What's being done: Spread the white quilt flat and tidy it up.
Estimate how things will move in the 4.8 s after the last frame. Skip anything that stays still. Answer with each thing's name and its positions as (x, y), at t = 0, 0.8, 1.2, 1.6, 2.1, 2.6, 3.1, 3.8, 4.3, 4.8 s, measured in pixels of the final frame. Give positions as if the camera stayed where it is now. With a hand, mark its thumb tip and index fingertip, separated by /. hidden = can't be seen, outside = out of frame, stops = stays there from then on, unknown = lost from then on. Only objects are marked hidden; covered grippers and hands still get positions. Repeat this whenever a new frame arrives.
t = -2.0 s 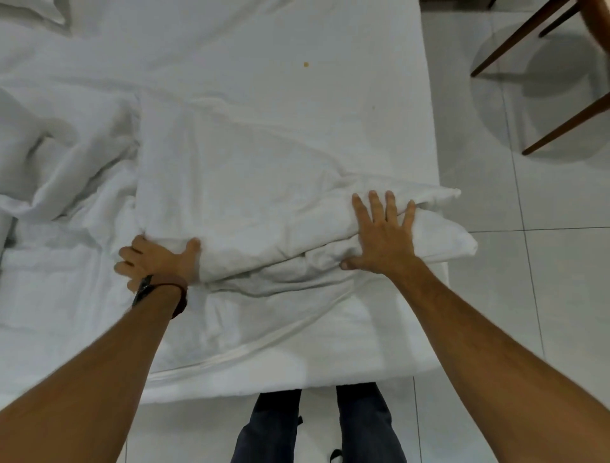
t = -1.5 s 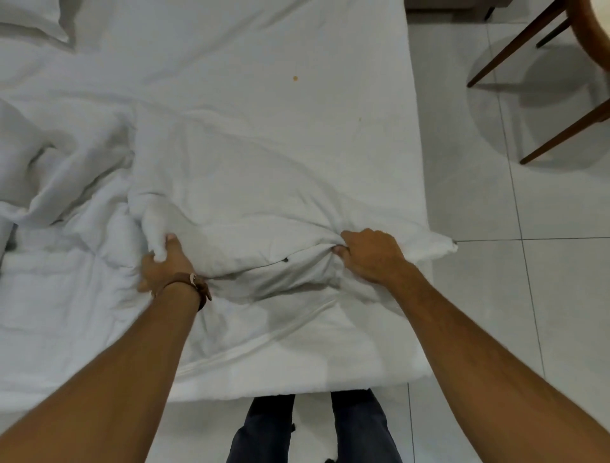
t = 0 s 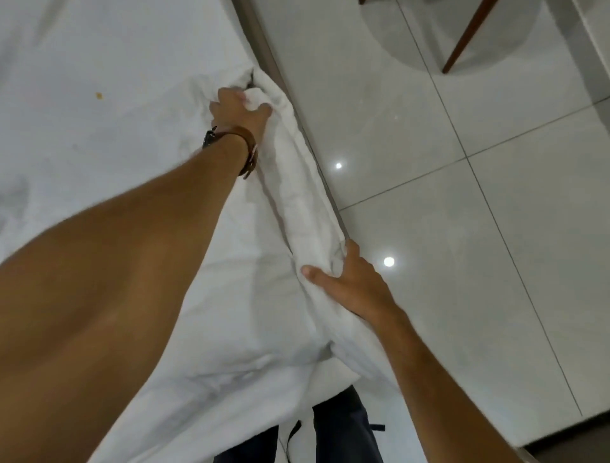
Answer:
white quilt: (219, 277) (181, 188) (106, 237) (16, 298) (16, 325) outside outside outside outside (7, 367)
left hand: (273, 103)/(237, 99) (321, 146)/(312, 143) (239, 187)/(220, 155) (101, 237)/(83, 207) outside outside outside outside outside outside
right hand: (299, 266)/(340, 239) (387, 271)/(405, 246) (244, 285)/(270, 255) (150, 268)/(178, 233) (13, 256)/(23, 220) (19, 252)/(24, 217) outside/(20, 183) outside/(11, 253) outside/(26, 352) (22, 425)/(46, 388)

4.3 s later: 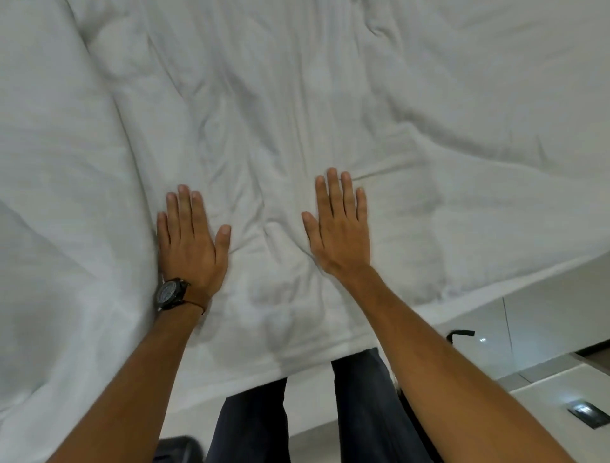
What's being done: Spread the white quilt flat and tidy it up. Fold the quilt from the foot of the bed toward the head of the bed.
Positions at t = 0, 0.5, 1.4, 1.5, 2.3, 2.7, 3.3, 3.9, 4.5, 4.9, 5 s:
white quilt: (295, 162) (321, 186) (132, 247) (91, 260) outside outside outside outside outside outside outside
left hand: (219, 225)/(188, 194) (220, 286)/(182, 262) unknown
right hand: (310, 210)/(327, 177) (327, 251)/(350, 217) unknown

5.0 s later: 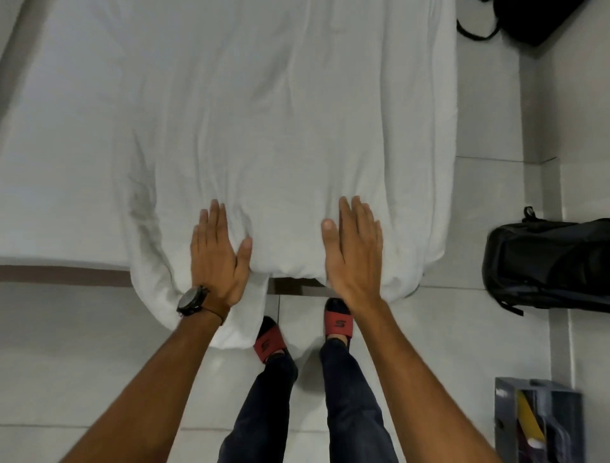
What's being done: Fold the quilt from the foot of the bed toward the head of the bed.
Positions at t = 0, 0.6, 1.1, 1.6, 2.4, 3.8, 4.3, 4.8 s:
white quilt: (286, 115) (290, 142) (289, 155) (275, 190) (263, 248) (272, 203) (262, 226) (258, 202)
left hand: (242, 234)/(218, 206) (274, 270)/(283, 283) (240, 255)/(253, 257) (205, 363)/(204, 347) (225, 367)/(235, 351) (196, 358)/(220, 341) (171, 394)/(192, 370) (109, 318)/(138, 285)
right hand: (332, 221)/(345, 200) (297, 266)/(302, 262) (305, 258)/(306, 251) (301, 276)/(298, 281) (335, 327)/(316, 315) (313, 353)/(282, 362) (335, 379)/(323, 354) (381, 322)/(388, 292)

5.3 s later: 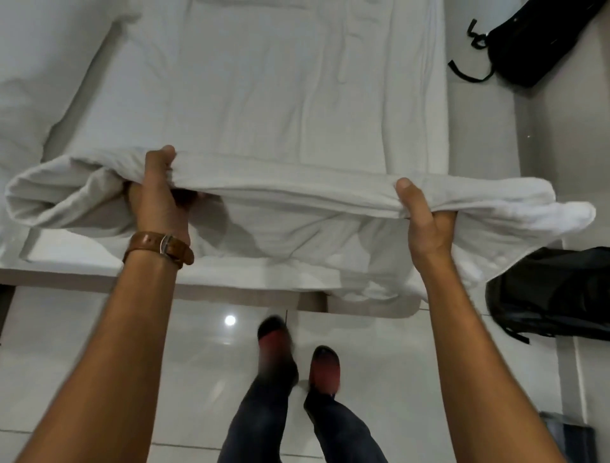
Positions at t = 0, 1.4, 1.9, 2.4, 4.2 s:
white quilt: (305, 143) (298, 87) (296, 90) (297, 92) hidden
left hand: (182, 150)/(174, 154) (172, 194)/(164, 203) (165, 172)/(166, 188) (205, 179)/(220, 187) unknown
right hand: (401, 176)/(408, 169) (383, 214)/(393, 215) (382, 199)/(384, 204) (371, 190)/(369, 203) unknown

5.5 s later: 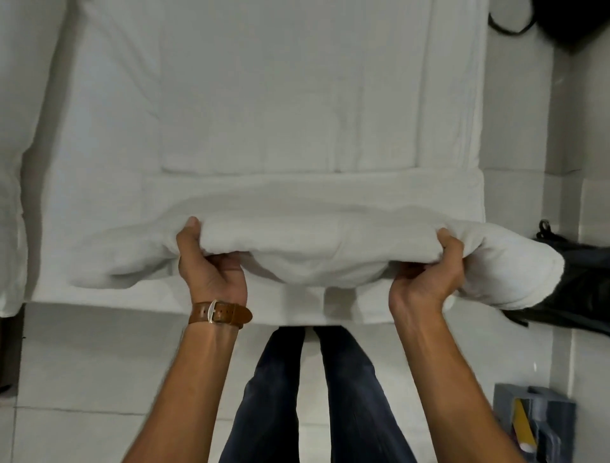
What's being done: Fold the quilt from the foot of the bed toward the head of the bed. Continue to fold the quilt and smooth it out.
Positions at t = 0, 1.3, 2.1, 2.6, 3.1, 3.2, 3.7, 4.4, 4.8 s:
white quilt: (319, 172) (317, 23) (322, 24) (310, 117) (319, 190) (320, 195) (326, 136) (323, 138) (307, 179)
left hand: (203, 218)/(207, 215) (282, 152)/(276, 139) (238, 123)/(240, 132) (218, 236)/(215, 243) (209, 321)/(209, 316) (207, 328)/(206, 321) (185, 251)/(172, 241) (212, 258)/(213, 249) (221, 310)/(224, 304)
right hand: (432, 231)/(438, 222) (351, 146)/(373, 133) (380, 139)/(395, 144) (384, 255)/(407, 252) (403, 342)/(426, 331) (405, 350)/(429, 337) (447, 308)/(456, 290) (429, 292)/(414, 302) (377, 304)/(384, 310)

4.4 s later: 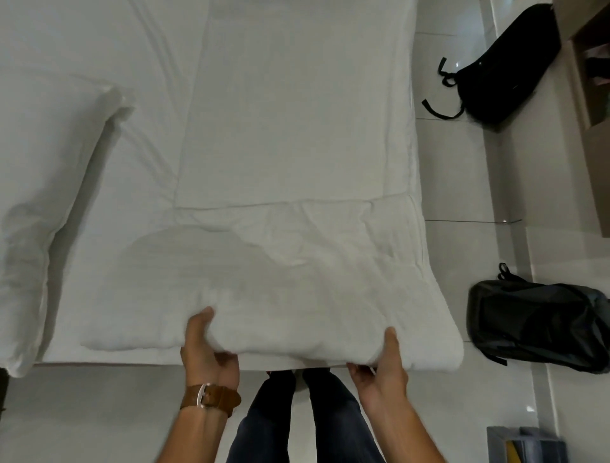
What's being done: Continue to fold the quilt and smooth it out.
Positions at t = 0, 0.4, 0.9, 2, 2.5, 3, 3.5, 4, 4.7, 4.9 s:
white quilt: (295, 215) (288, 241) (288, 250) (299, 265) (297, 284) (297, 299) (299, 290) (291, 204) (308, 112) (310, 78)
left hand: (214, 310)/(213, 303) (216, 357)/(219, 352) (251, 315)/(224, 299) (256, 252)/(242, 232) (244, 374)/(235, 365) (232, 355)/(242, 350) (221, 338)/(220, 331) (214, 226)/(211, 223) (222, 112)/(218, 113) (231, 12)/(234, 12)
right hand: (384, 328)/(376, 338) (350, 343)/(357, 348) (327, 295)/(343, 283) (337, 270)/(347, 251) (323, 382)/(335, 363) (350, 363)/(346, 363) (367, 352)/(375, 346) (388, 253)/(396, 254) (391, 123)/(393, 126) (399, 32)/(395, 30)

